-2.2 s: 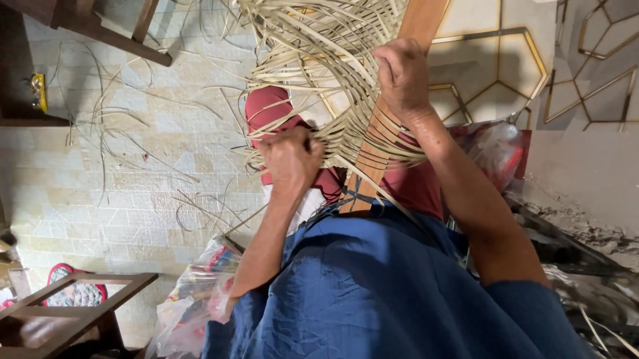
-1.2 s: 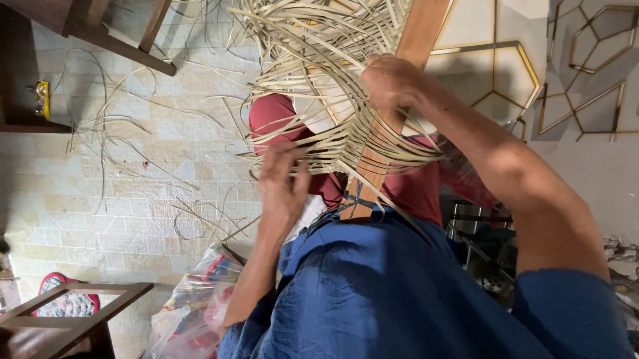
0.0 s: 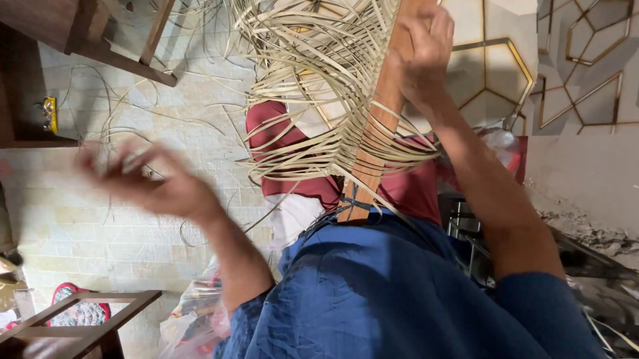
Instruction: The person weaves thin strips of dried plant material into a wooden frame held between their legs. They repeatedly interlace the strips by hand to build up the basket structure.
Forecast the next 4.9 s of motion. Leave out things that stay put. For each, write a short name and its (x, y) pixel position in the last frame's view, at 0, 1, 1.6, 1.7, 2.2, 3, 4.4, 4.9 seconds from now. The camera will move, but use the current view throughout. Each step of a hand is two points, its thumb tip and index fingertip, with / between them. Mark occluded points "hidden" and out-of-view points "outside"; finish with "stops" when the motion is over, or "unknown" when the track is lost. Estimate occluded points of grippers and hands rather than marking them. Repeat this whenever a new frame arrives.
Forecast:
long wooden slat: (384, 110) (339, 138) (363, 138) (365, 135) (355, 139) stops
woven dried plant strips: (332, 88) (297, 105) (317, 107) (317, 105) (317, 113) (320, 113) (305, 132) (307, 127)
left hand: (155, 142)/(96, 164) (267, 284)/(274, 253) (313, 240)/(331, 216) (318, 232)/(336, 209) (327, 147)/(303, 152) (316, 149)/(316, 148) (315, 241)/(337, 218) (344, 205)/(348, 192)
right hand: (392, 47)/(398, 27) (367, 62)/(386, 19) (374, 90)/(384, 73) (373, 92)/(381, 73) (377, 93)/(375, 70) (375, 90)/(372, 72) (328, 216)/(346, 201) (376, 211)/(382, 206)

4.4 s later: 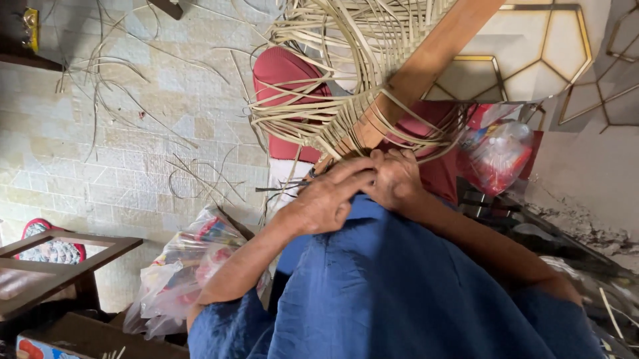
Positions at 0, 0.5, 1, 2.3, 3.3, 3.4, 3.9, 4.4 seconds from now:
long wooden slat: (407, 88) (406, 89) (402, 95) (419, 77) (406, 76) stops
woven dried plant strips: (349, 75) (350, 72) (345, 75) (367, 61) (353, 68) stops
left hand: (346, 195)/(377, 172) (375, 165)/(382, 151) (393, 236)/(424, 178) (357, 96)/(347, 100) (340, 94)/(349, 102) (347, 97)/(351, 100) (354, 101)/(346, 106) (359, 99)/(354, 100)
right hand: (352, 177)/(374, 163) (407, 177)/(413, 173) (420, 211)/(420, 207) (381, 135)/(379, 134) (368, 70)/(375, 79) (367, 109)/(373, 111) (363, 124)/(373, 116) (363, 122)/(364, 126)

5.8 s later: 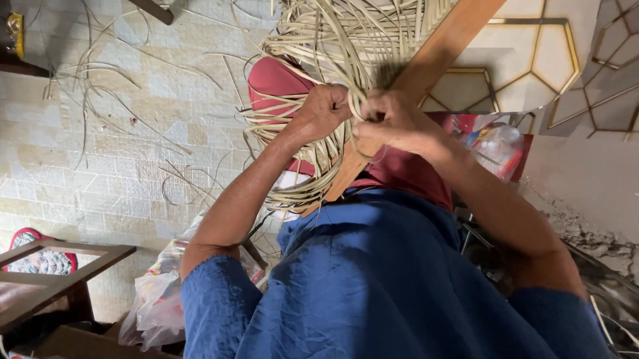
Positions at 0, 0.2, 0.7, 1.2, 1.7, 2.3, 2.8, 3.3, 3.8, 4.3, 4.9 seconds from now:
left hand: (351, 108)/(340, 115) (354, 107)/(341, 115) (357, 107)/(344, 113) (355, 110)/(334, 110) (363, 110)/(355, 115) (358, 109)/(352, 115) (361, 108)/(346, 112) (363, 104)/(342, 110) (363, 106)/(347, 114) (367, 106)/(358, 105) (365, 104)/(355, 109)
right hand: (354, 132)/(365, 129) (361, 121)/(371, 119) (360, 128)/(364, 130) (374, 81)/(373, 76) (362, 125)/(373, 117) (373, 117)/(377, 123) (375, 102)/(378, 100) (375, 93)/(381, 91) (372, 122)/(392, 118) (403, 126)/(418, 120) (384, 84)/(388, 85)

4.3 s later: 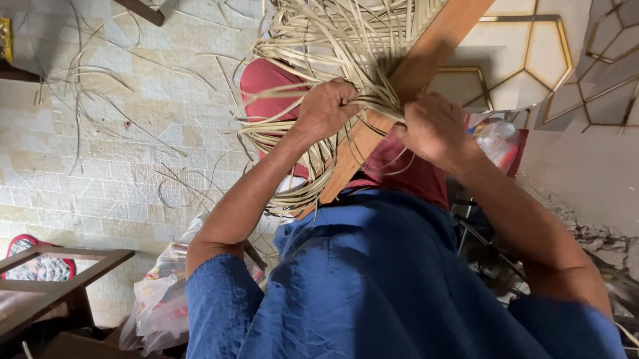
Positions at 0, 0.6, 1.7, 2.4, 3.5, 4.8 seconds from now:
left hand: (359, 109)/(351, 108) (358, 107)/(347, 112) (359, 104)/(353, 109) (361, 102)/(353, 104) (342, 102)/(326, 105) (138, 102)/(120, 94)
right hand: (396, 128)/(411, 121) (375, 87)/(379, 89) (359, 119)/(374, 115) (435, 152)/(456, 132) (369, 100)/(368, 99) (379, 101)/(375, 76)

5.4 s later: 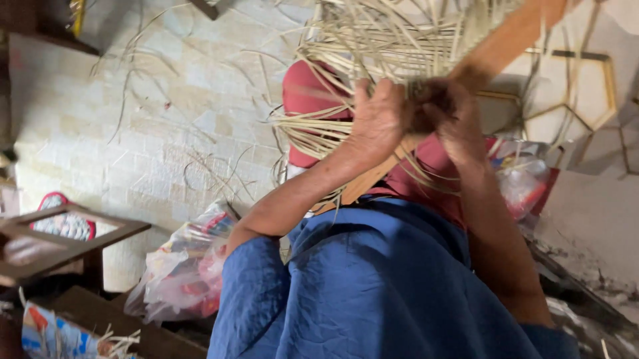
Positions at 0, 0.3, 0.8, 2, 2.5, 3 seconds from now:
long wooden slat: (439, 108) (435, 106) (434, 109) (430, 116) stops
woven dried plant strips: (384, 80) (384, 78) (375, 91) (390, 91) stops
left hand: (406, 109)/(405, 107) (381, 123)/(381, 128) (275, 136)/(271, 135) (376, 120)/(372, 123) (374, 119)/(379, 117) (373, 113)/(372, 122)
right hand: (423, 103)/(425, 87) (425, 103)/(427, 90) (424, 103)/(427, 82) (429, 102)/(427, 89) (385, 91)/(381, 88) (381, 141)/(393, 148)

